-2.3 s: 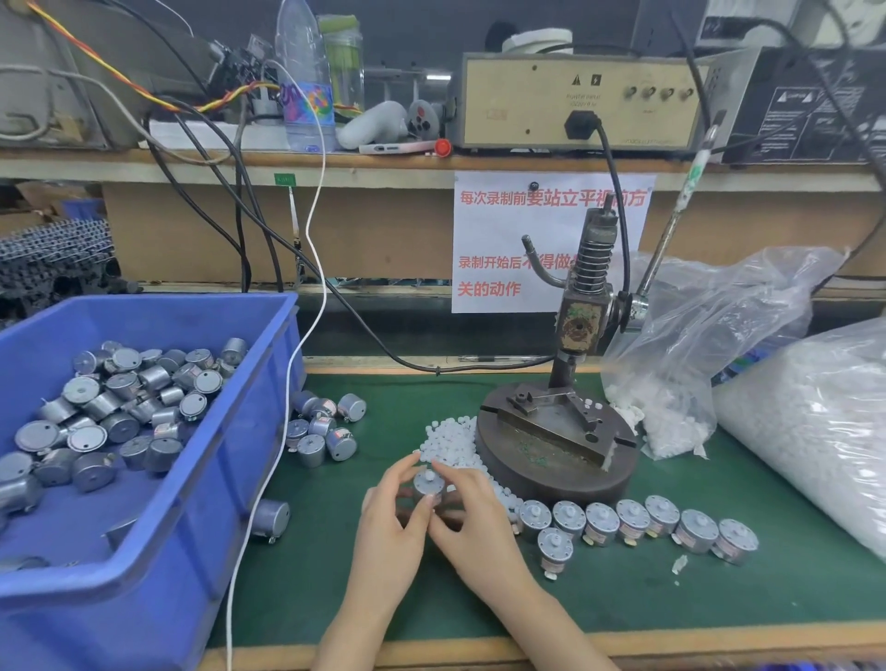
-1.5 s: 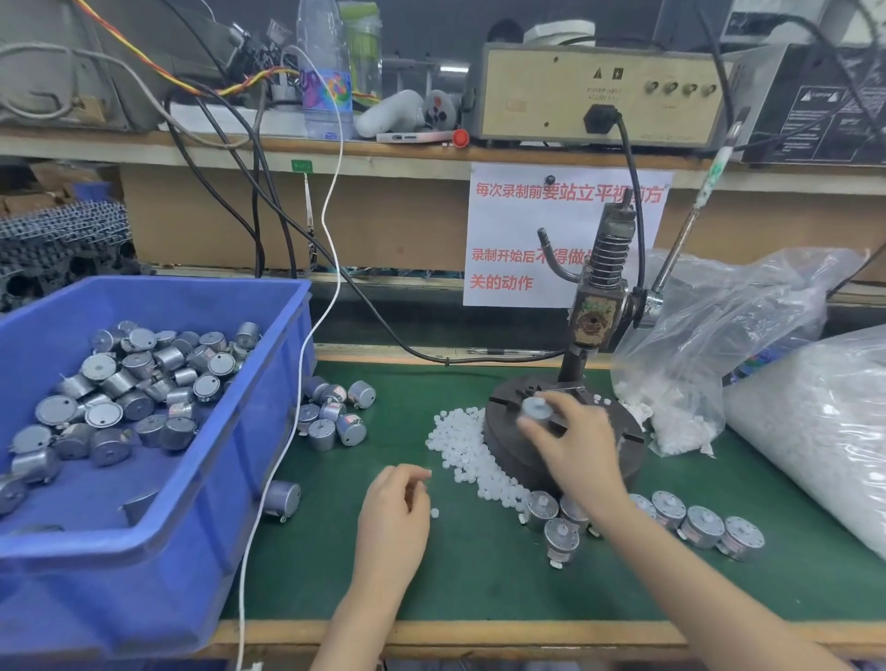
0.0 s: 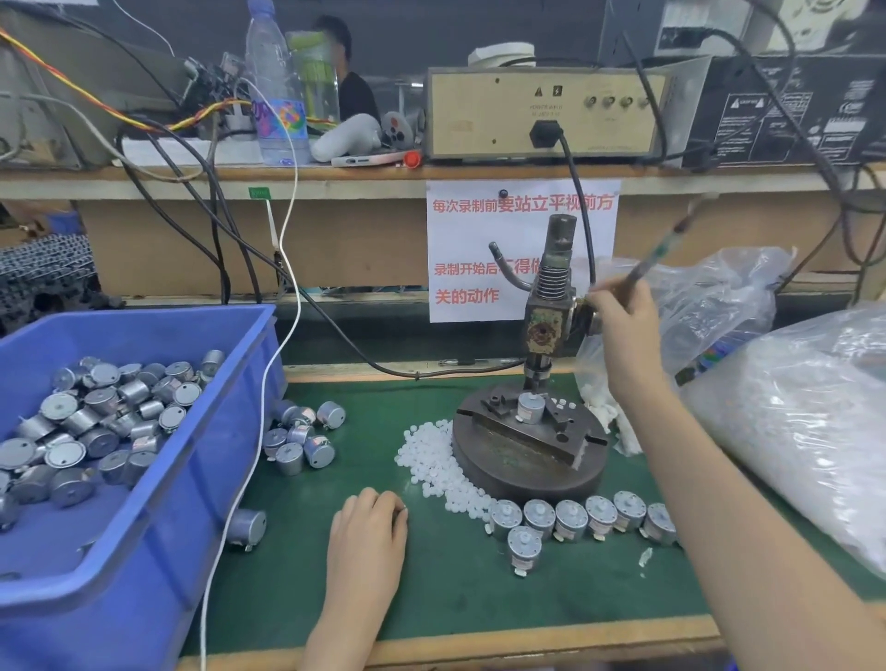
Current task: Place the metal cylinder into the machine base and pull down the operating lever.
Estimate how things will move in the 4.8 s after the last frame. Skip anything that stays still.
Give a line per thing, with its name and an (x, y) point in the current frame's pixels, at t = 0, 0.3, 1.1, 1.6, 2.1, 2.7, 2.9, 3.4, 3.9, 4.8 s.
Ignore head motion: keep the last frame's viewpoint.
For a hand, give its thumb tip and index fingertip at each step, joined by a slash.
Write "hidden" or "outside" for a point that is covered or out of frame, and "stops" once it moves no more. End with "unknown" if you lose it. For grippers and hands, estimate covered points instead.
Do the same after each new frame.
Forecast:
small metal cylinder: (530, 408) (530, 408) (532, 406) (532, 407) (532, 407) (530, 406) (532, 406) (537, 427) (565, 541) (563, 545)
metal press lever: (651, 257) (655, 261) (652, 215) (649, 270) (653, 233) (632, 215) stops
left hand: (403, 495)/(406, 495) (409, 510)/(410, 509) (534, 457)/(523, 406) (528, 448)/(525, 403) (429, 486)/(431, 459) (402, 505)/(396, 505) (397, 505)/(393, 503) (391, 502)/(393, 500) (395, 502)/(386, 516) (402, 505)/(386, 524)
right hand: (590, 293)/(593, 284) (592, 287)/(598, 297) (610, 243)/(599, 269) (605, 274)/(592, 300) (598, 279)/(593, 278) (520, 408)/(536, 389) (523, 405)/(538, 392) (522, 429)/(532, 403) (561, 580)/(562, 530) (507, 542)/(501, 510)

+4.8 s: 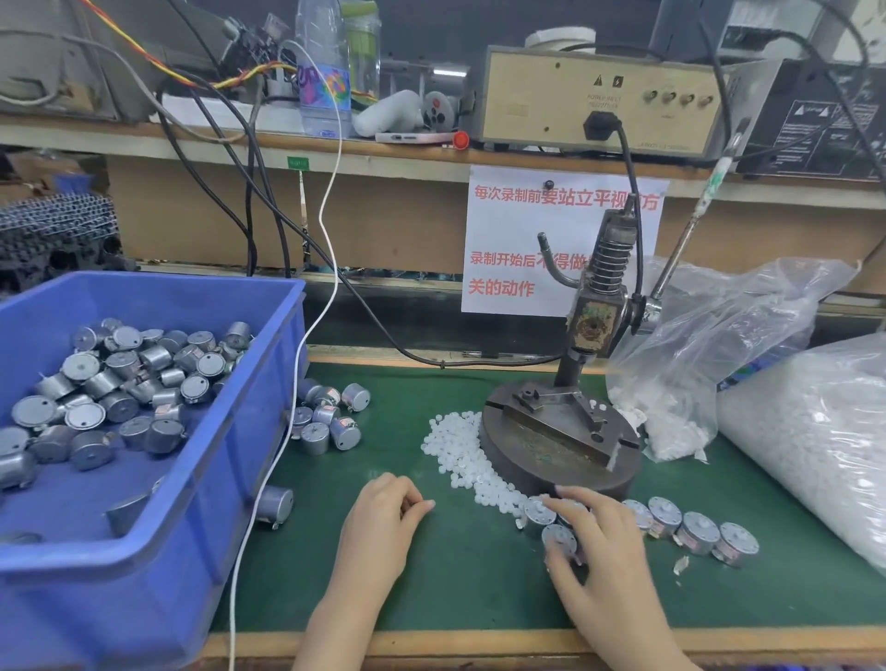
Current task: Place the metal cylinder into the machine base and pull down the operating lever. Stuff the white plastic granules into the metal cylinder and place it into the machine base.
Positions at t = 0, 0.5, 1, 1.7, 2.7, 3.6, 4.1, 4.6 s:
small metal cylinder: (345, 433) (345, 433) (343, 432) (465, 465) (420, 496) (418, 490) (426, 480) (430, 475)
left hand: (432, 494)/(417, 512) (390, 486)/(392, 462) (385, 479)/(396, 479) (404, 473)/(411, 493) (385, 464)/(407, 489) (387, 464)/(403, 497) (434, 488)/(438, 470) (436, 486)/(438, 462)
right hand: (546, 540)/(539, 507) (341, 449)/(353, 398) (339, 434)/(360, 406) (436, 470)/(453, 446) (418, 480)/(408, 444) (398, 501)/(388, 458) (433, 467)/(416, 452) (442, 460)/(423, 435)

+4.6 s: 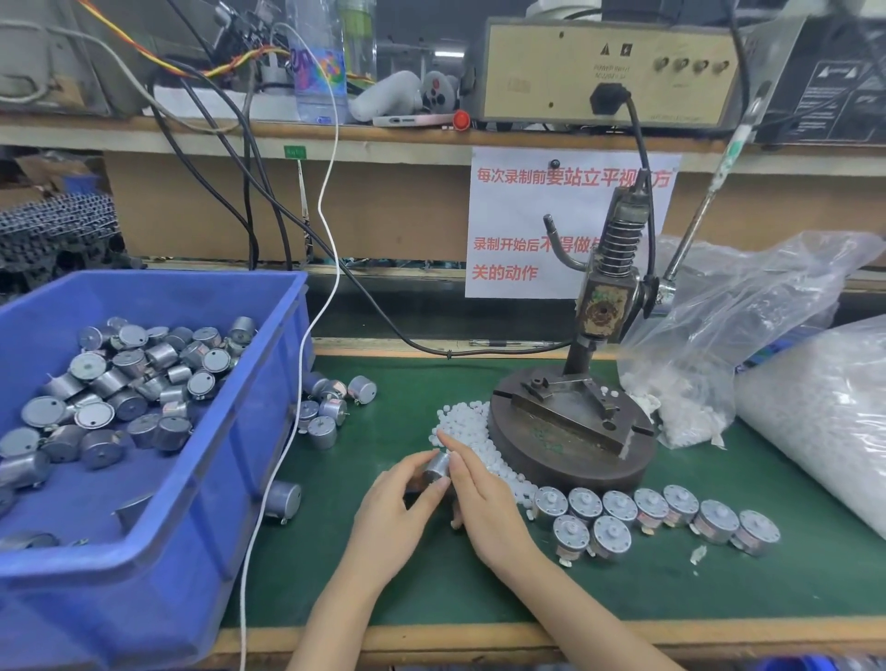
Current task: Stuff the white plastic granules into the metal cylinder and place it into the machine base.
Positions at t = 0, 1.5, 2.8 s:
small metal cylinder: (438, 468) (578, 389) (578, 391)
left hand: (444, 478)/(446, 453) (393, 455)/(421, 473) (396, 457)/(421, 480)
right hand: (449, 452)/(429, 427) (561, 389)/(593, 358) (610, 370)/(630, 352)

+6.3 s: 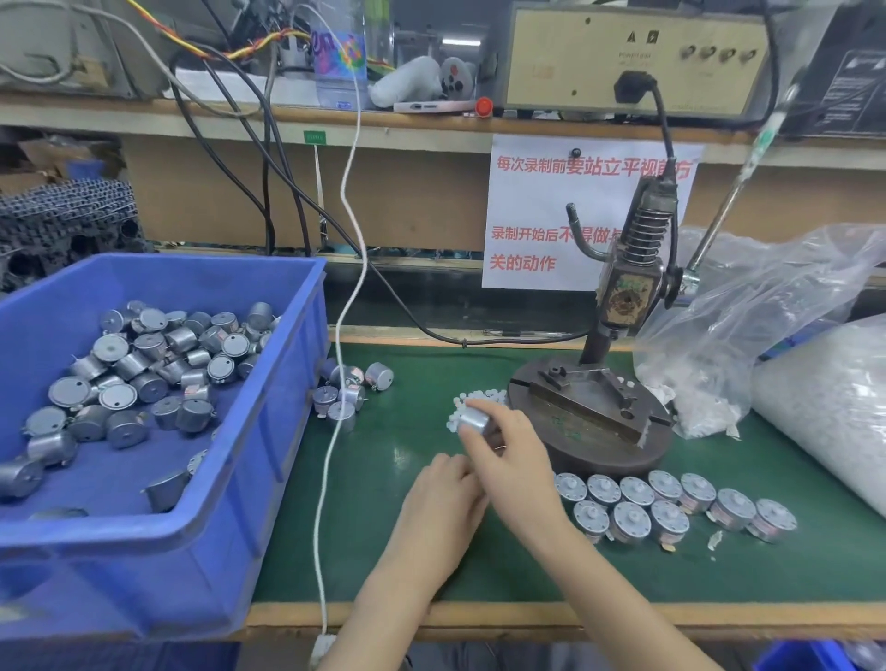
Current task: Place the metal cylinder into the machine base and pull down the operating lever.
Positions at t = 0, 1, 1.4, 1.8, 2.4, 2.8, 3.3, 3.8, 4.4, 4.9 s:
small metal cylinder: (478, 422) (475, 476) (467, 476) hidden hidden hidden (492, 490) (598, 390) (597, 379) (599, 381)
right hand: (461, 426)/(455, 400) (469, 459)/(460, 431) (457, 464)/(455, 422) (437, 477)/(431, 432) (440, 479)/(432, 435) (447, 474)/(435, 443) (486, 480)/(481, 455) (582, 392)/(602, 379) (585, 371)/(623, 348) (697, 231)/(726, 213)

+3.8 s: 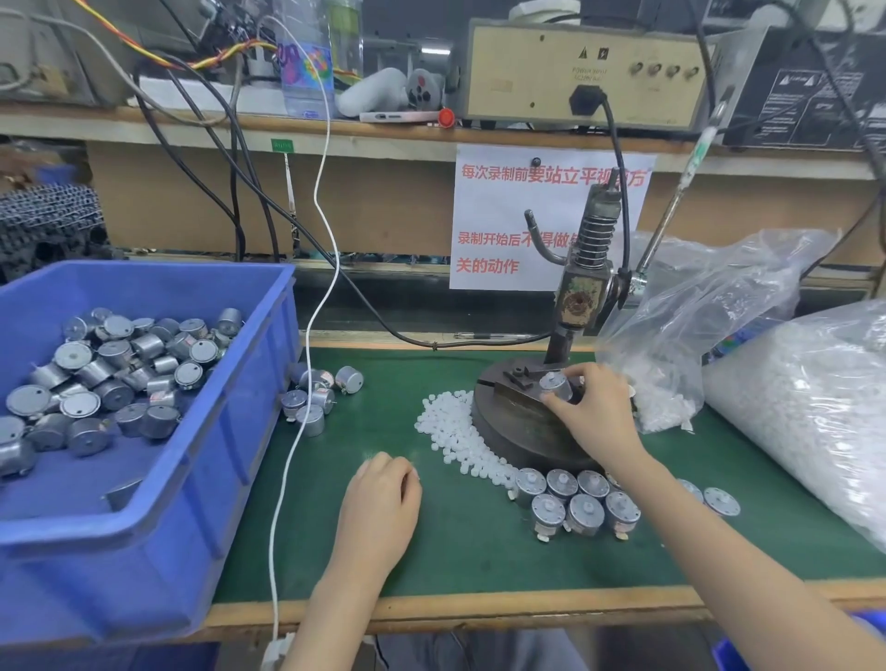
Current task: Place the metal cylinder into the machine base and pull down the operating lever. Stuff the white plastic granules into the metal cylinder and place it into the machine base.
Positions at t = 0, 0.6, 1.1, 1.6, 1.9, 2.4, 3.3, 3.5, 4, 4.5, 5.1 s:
small metal cylinder: (555, 387) (555, 377) (557, 380) (557, 380) (557, 380) (560, 389) (664, 510) (651, 511) stops
metal press lever: (682, 185) (682, 185) (682, 185) (704, 242) (677, 193) stops
left hand: (408, 461)/(407, 479) (408, 463)/(407, 480) (414, 464)/(409, 476) (415, 467)/(412, 478) (417, 469)/(412, 478) (414, 469)/(412, 478) (414, 469)/(411, 475) (414, 467)/(412, 475) (410, 466)/(410, 477) (408, 463)/(410, 473) (360, 454)/(369, 462)
right hand: (543, 390)/(562, 378) (546, 371)/(582, 348) (642, 236)/(670, 219) (636, 274)/(640, 262) (584, 369)/(585, 346) (542, 383)/(553, 371) (645, 517)/(649, 477) (615, 487)/(605, 457) (440, 451)/(438, 438) (442, 451)/(452, 445) (386, 464)/(395, 458)

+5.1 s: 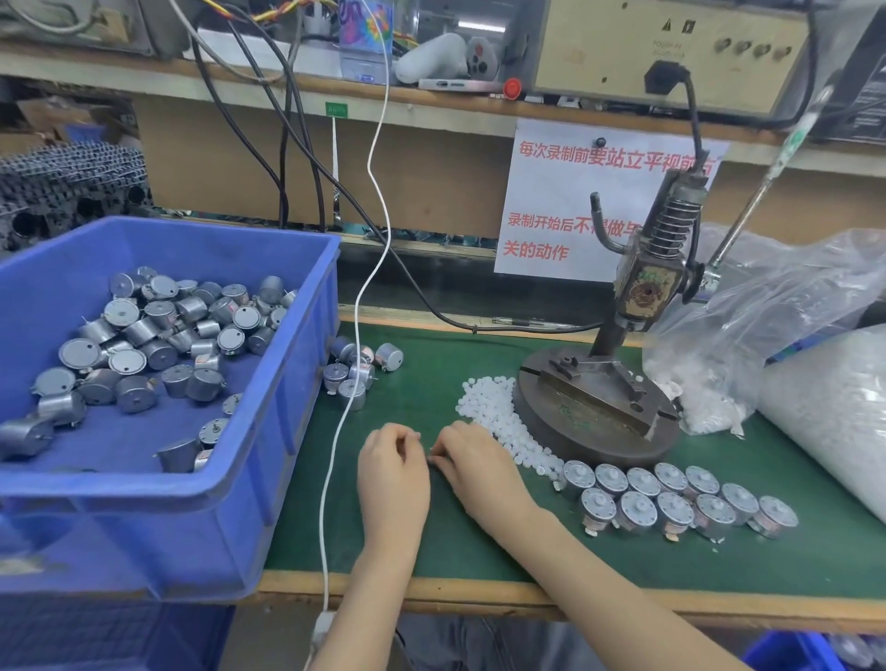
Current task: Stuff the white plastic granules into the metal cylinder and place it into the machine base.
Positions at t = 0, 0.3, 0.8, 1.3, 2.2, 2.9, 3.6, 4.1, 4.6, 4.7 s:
small metal cylinder: (352, 393) (352, 393) (350, 392) (392, 410) (446, 400) (460, 457) (455, 456) (451, 455) (442, 435) (437, 436)
left hand: (406, 433)/(414, 442) (397, 435)/(411, 439) (423, 439)/(422, 419) (426, 453)/(437, 441) (457, 459)/(459, 454) (419, 456)/(443, 446) (414, 458)/(442, 450) (442, 472)/(466, 430) (452, 439)/(446, 422) (444, 440)/(451, 429)
right hand: (430, 444)/(437, 440) (437, 424)/(440, 432) (344, 409)/(356, 374) (391, 416)/(399, 388) (436, 390)/(439, 370) (457, 438)/(452, 409) (434, 458)/(430, 411) (457, 432)/(457, 403) (474, 453)/(451, 400) (466, 469)/(426, 415)

